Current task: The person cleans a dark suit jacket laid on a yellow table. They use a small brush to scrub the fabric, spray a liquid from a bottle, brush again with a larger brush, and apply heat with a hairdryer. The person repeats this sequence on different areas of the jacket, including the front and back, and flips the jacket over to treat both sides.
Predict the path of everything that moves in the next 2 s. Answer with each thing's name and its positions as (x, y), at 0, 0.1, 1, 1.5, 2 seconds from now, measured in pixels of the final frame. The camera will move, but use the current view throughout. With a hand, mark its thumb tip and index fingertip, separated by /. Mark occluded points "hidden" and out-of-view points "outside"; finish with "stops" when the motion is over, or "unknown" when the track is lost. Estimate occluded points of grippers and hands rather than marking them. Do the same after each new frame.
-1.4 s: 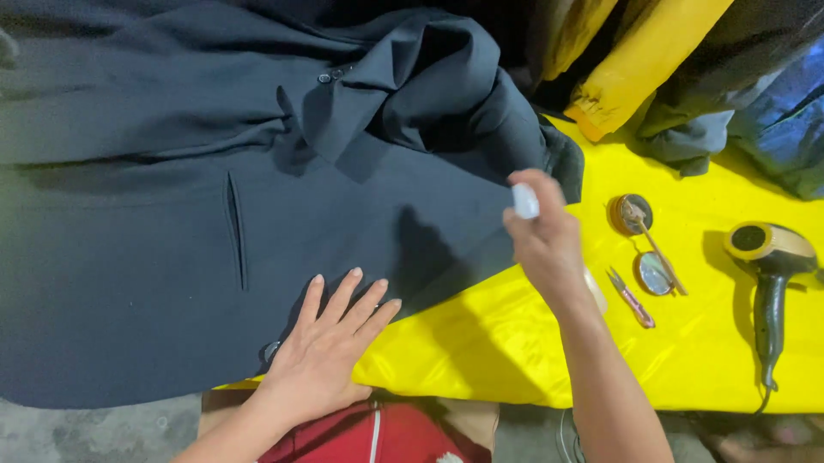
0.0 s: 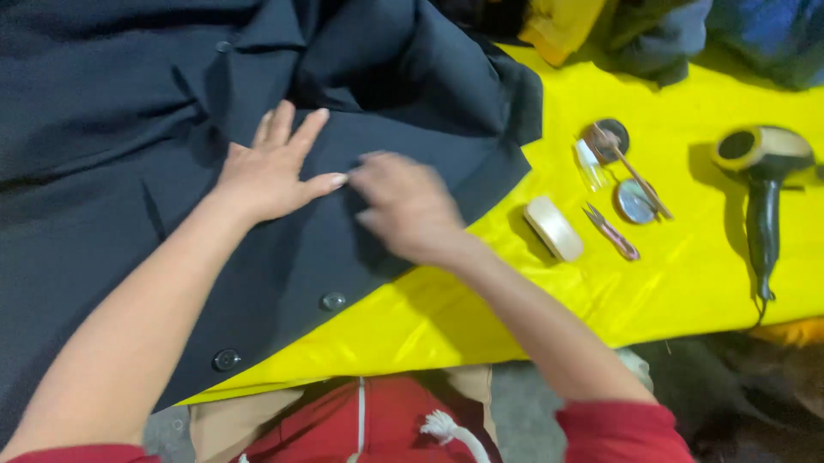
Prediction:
cream oblong clothes brush: (554, 229) (554, 229) (544, 231) (374, 264) (430, 168)
left hand: (339, 177)/(321, 114) (328, 197)/(311, 134) (327, 320)/(352, 275) (352, 335)/(357, 289) (358, 335)/(363, 285)
right hand: (360, 218)/(350, 178) (334, 197)/(322, 160) (523, 226)/(530, 198) (376, 292)/(358, 259) (439, 165)/(438, 147)

